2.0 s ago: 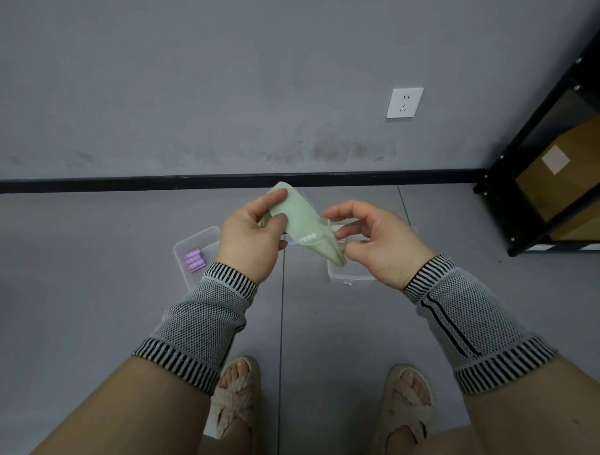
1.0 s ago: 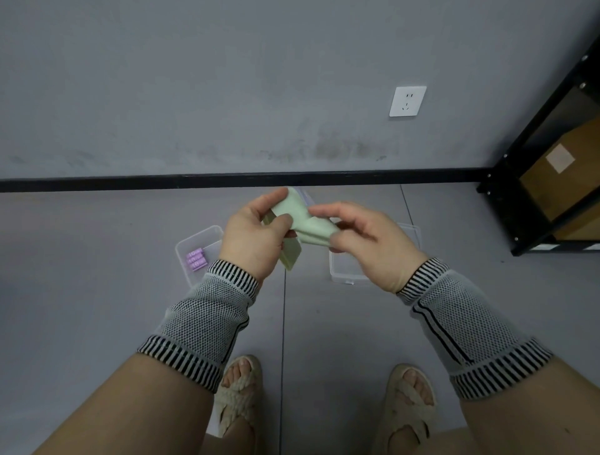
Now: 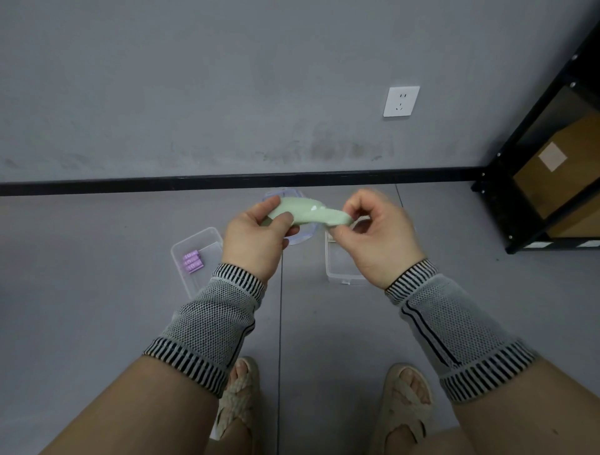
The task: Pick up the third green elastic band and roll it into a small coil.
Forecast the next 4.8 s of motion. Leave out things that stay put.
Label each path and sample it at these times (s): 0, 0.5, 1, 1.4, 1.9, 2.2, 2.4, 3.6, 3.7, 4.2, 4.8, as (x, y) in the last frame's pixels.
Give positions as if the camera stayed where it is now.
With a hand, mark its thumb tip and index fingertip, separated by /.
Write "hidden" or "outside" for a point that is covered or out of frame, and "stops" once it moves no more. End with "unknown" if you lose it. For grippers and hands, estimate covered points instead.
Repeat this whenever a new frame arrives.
light green elastic band: (306, 211) (302, 208) (302, 212) (347, 259) (319, 243) (322, 261) (315, 253) (310, 262) (305, 263) (308, 266) (313, 258)
left hand: (287, 214)/(280, 197) (280, 204)/(265, 189) (287, 205)/(268, 174) (309, 231)/(327, 202) (317, 212)/(324, 220) (317, 217)/(322, 223) (313, 213)/(317, 221) (311, 222)/(315, 227) (312, 221)/(315, 228) (301, 228)/(307, 233) (306, 218)/(307, 224)
right hand: (327, 224)/(344, 225) (332, 220)/(349, 210) (340, 215)/(342, 203) (346, 207)/(346, 202) (327, 210)/(329, 206) (322, 214)/(323, 213) (323, 214)/(325, 210) (316, 220)/(317, 219) (316, 221)/(315, 218) (317, 227)/(307, 229) (322, 210)/(315, 215)

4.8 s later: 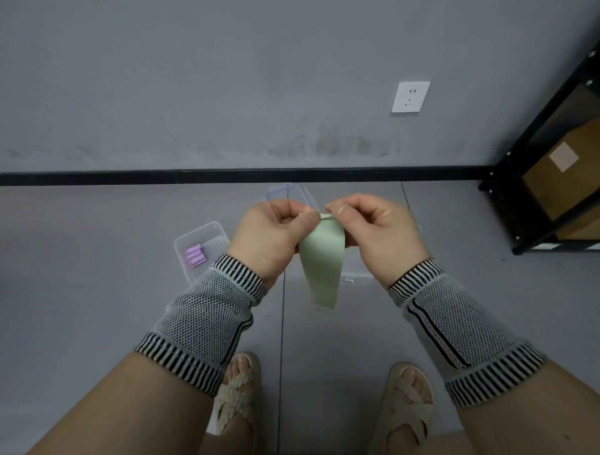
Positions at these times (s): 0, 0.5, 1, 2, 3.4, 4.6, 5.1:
light green elastic band: (322, 255) (320, 263) (319, 255) (316, 250) (329, 249) (324, 238) (334, 243)
left hand: (314, 214)/(316, 221) (318, 220)/(319, 218) (327, 219)/(321, 213) (313, 216)/(312, 207) (314, 210)/(318, 203) (316, 217)/(318, 208) (321, 216)/(321, 205)
right hand: (332, 206)/(325, 212) (324, 218)/(327, 218) (324, 217)/(328, 213) (325, 217)/(329, 207) (335, 203)/(339, 207) (329, 212)/(334, 203) (333, 202)/(339, 193)

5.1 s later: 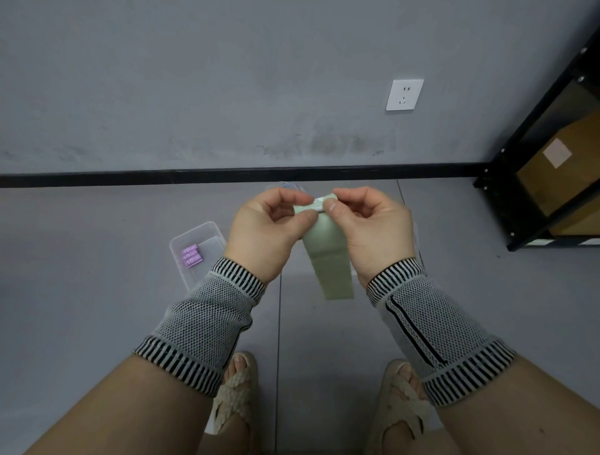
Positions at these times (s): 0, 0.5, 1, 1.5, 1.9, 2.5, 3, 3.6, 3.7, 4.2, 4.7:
light green elastic band: (325, 242) (314, 248) (310, 232) (298, 245) (298, 249) (298, 262) (302, 250) (296, 241) (296, 239) (301, 250) (304, 248)
left hand: (312, 215)/(312, 204) (303, 216)/(310, 205) (304, 207)/(303, 189) (294, 220)/(296, 208) (312, 217)/(298, 204) (309, 238)/(304, 207) (300, 235)/(301, 216) (309, 228)/(299, 218) (303, 226)/(297, 215) (310, 231)/(300, 225) (307, 223)/(298, 230)
right hand: (324, 201)/(330, 192) (318, 214)/(320, 204) (324, 214)/(330, 204) (313, 230)/(319, 224) (309, 229)/(323, 225) (302, 278)/(292, 234) (310, 267)/(303, 230) (312, 252)/(302, 195) (311, 251)/(302, 196) (313, 258)/(294, 216) (304, 269)/(303, 223)

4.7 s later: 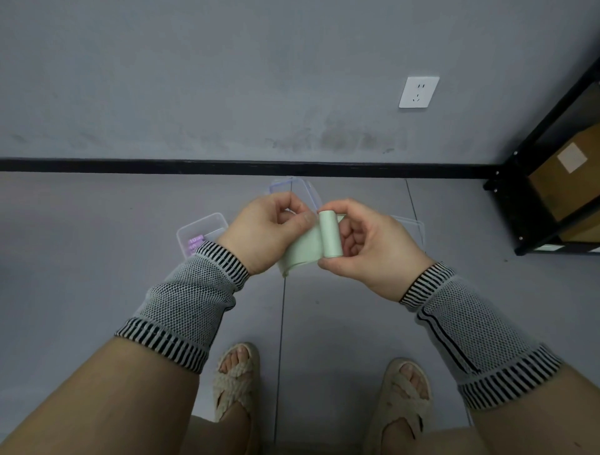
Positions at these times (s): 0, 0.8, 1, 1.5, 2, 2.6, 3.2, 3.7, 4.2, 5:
light green elastic band: (316, 241) (318, 241) (315, 240) (314, 240) (313, 237) (315, 233) (331, 218) (337, 218) (333, 226) (328, 225)
left hand: (321, 216)/(311, 222) (300, 232)/(297, 232) (297, 226)/(292, 226) (320, 218)/(314, 216) (323, 215)/(313, 210) (322, 214)/(313, 202) (312, 207)/(311, 191) (323, 196)/(324, 189) (319, 193)/(326, 191) (318, 206)/(322, 190)
right hand: (315, 262)/(317, 215) (327, 263)/(325, 211) (330, 263)/(326, 213) (322, 245)/(311, 209) (327, 224)/(307, 190) (321, 221)/(336, 211) (340, 206)/(348, 189) (348, 193)/(354, 191) (345, 200)/(350, 199) (344, 208)/(349, 192)

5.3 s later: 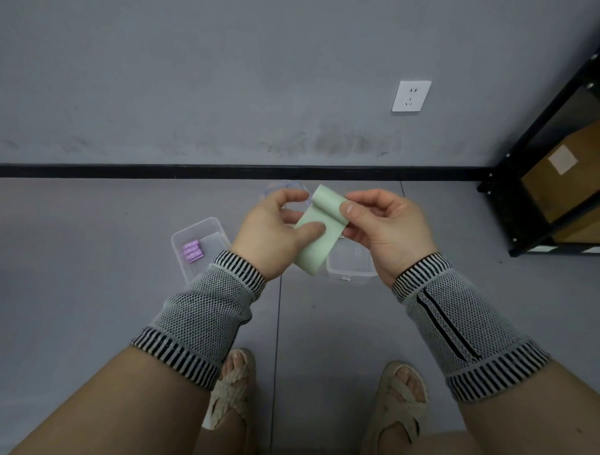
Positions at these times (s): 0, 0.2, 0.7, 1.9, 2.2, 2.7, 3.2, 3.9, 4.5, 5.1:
light green elastic band: (322, 220) (321, 214) (307, 222) (323, 226) (337, 209) (325, 224) (325, 224) (317, 223) (331, 211) (322, 226)
left hand: (321, 220)/(312, 197) (310, 212)/(310, 192) (316, 225)/(302, 193) (305, 220)/(293, 184) (309, 208)/(303, 196) (304, 209)/(297, 202) (343, 231)/(318, 198) (322, 227)/(310, 175) (297, 207)/(299, 188) (328, 225)/(306, 193)
right hand: (340, 205)/(345, 201) (332, 211)/(341, 200) (316, 232)/(321, 207) (318, 249)/(332, 210) (364, 213)/(355, 190) (322, 253)/(329, 212) (319, 246)/(329, 215) (316, 242)/(324, 205) (345, 230)/(343, 190) (315, 250)/(317, 199)

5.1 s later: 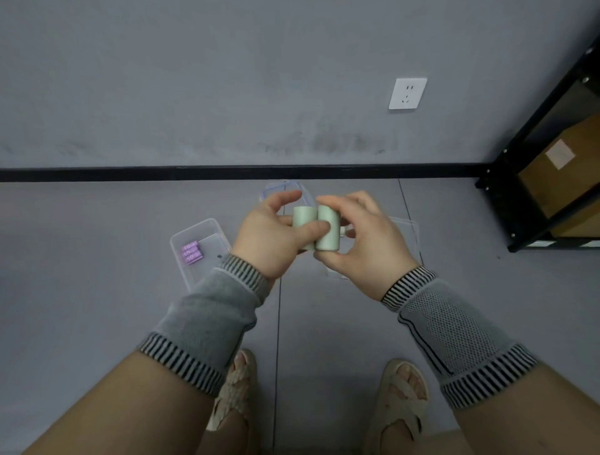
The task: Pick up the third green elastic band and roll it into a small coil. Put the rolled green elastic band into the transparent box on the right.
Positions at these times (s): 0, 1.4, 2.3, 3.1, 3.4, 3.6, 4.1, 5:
light green elastic band: (320, 225) (316, 214) (323, 206) (352, 172) (345, 212) (342, 232) (337, 239) (336, 239)
left hand: (325, 224)/(303, 192) (312, 219)/(301, 193) (312, 217)/(306, 193) (347, 178)/(335, 171) (342, 214)/(336, 210) (334, 233)/(332, 227) (329, 239)/(325, 225) (329, 239)/(324, 226)
right hand: (313, 249)/(314, 198) (306, 235)/(314, 205) (330, 214)/(340, 192) (358, 176)/(363, 167) (349, 213)/(351, 209) (345, 233)/(348, 229) (338, 237)/(341, 239) (339, 234)/(341, 239)

